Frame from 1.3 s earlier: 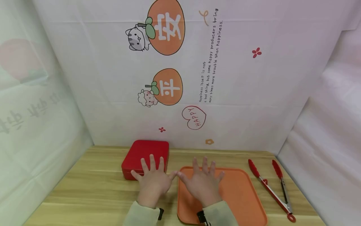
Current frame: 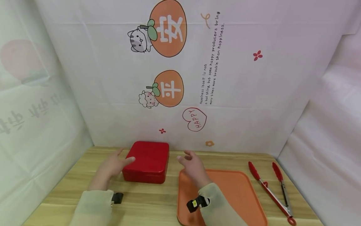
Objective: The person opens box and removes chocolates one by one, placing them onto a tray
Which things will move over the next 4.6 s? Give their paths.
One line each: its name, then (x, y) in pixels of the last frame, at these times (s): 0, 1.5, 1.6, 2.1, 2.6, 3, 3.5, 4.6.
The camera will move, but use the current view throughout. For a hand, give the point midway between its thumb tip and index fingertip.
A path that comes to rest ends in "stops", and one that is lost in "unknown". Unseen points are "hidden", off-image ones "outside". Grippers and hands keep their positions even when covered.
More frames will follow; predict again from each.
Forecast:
red square box lid: (147, 157) (146, 157) (146, 157) (146, 157) (146, 156) (146, 156) (146, 154) (139, 167)
left hand: (133, 153) (128, 162) (128, 162) (128, 162) (127, 161) (127, 160) (126, 160) (117, 174)
right hand: (184, 153) (169, 163) (168, 163) (168, 164) (168, 163) (168, 162) (168, 161) (164, 177)

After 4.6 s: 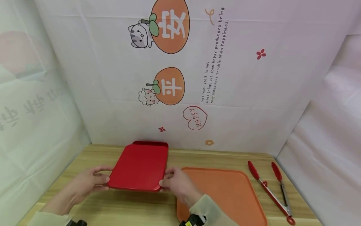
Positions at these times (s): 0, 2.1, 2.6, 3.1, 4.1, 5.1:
red square box lid: (139, 167) (133, 207) stops
left hand: (116, 174) (106, 217) (106, 216) (108, 216) (107, 207) (122, 157)
right hand: (165, 177) (161, 221) (161, 220) (160, 223) (161, 215) (183, 198)

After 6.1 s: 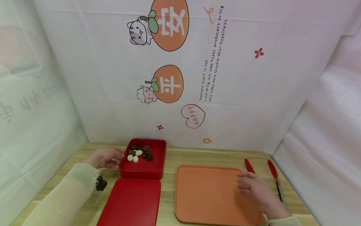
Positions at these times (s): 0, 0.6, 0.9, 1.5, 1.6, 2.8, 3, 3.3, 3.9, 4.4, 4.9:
red and steel tongs: (274, 178) (274, 178) (274, 178) (274, 178) (274, 178) (268, 186) (269, 187) (271, 185) (274, 182) (276, 173) (273, 171)
right hand: (241, 176) (266, 181) (273, 180) (285, 181) (283, 184) (276, 188) (277, 188) (280, 187) (284, 184) (287, 179) (278, 175)

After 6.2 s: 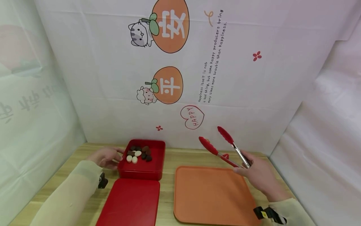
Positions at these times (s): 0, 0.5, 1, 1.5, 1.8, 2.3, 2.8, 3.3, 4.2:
red and steel tongs: (231, 156) (201, 152) (177, 152) (164, 155) (160, 158) (158, 158) (158, 159) (163, 155) (203, 168)
dark heart-shaped chocolate: (149, 159) (149, 159) (149, 159) (149, 159) (149, 159) (149, 159) (149, 157) (151, 151) (185, 160)
right hand: (239, 158) (211, 154) (188, 154) (175, 157) (173, 162) (172, 164) (171, 165) (176, 161) (214, 171)

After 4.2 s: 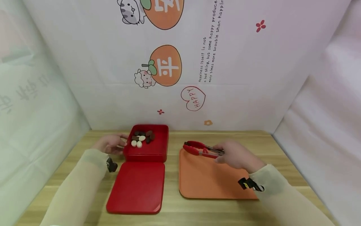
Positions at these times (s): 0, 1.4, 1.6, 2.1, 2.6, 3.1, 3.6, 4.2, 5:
red and steel tongs: (205, 151) (208, 158) (207, 158) (207, 158) (207, 154) (192, 144) (173, 139) (165, 137) (160, 136)
dark heart-shaped chocolate: (187, 144) (191, 151) stops
right hand: (216, 154) (219, 163) (218, 164) (218, 163) (217, 158) (203, 149) (185, 145) (178, 141) (175, 140)

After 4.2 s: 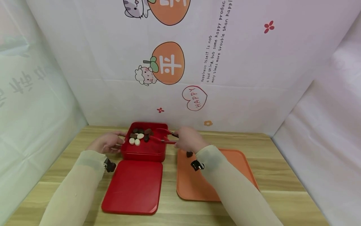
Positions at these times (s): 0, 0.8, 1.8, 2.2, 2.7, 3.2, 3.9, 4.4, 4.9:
red and steel tongs: (165, 137) (160, 136) (159, 136) (159, 136) (160, 132) (175, 126) (199, 137) (217, 155) (217, 160)
brown milk chocolate: (151, 134) (151, 134) (150, 134) (150, 134) (150, 130) (160, 121) (180, 130) (198, 145) (199, 153)
right hand: (178, 141) (175, 141) (172, 140) (171, 139) (173, 137) (185, 130) (212, 142) (229, 160) (230, 167)

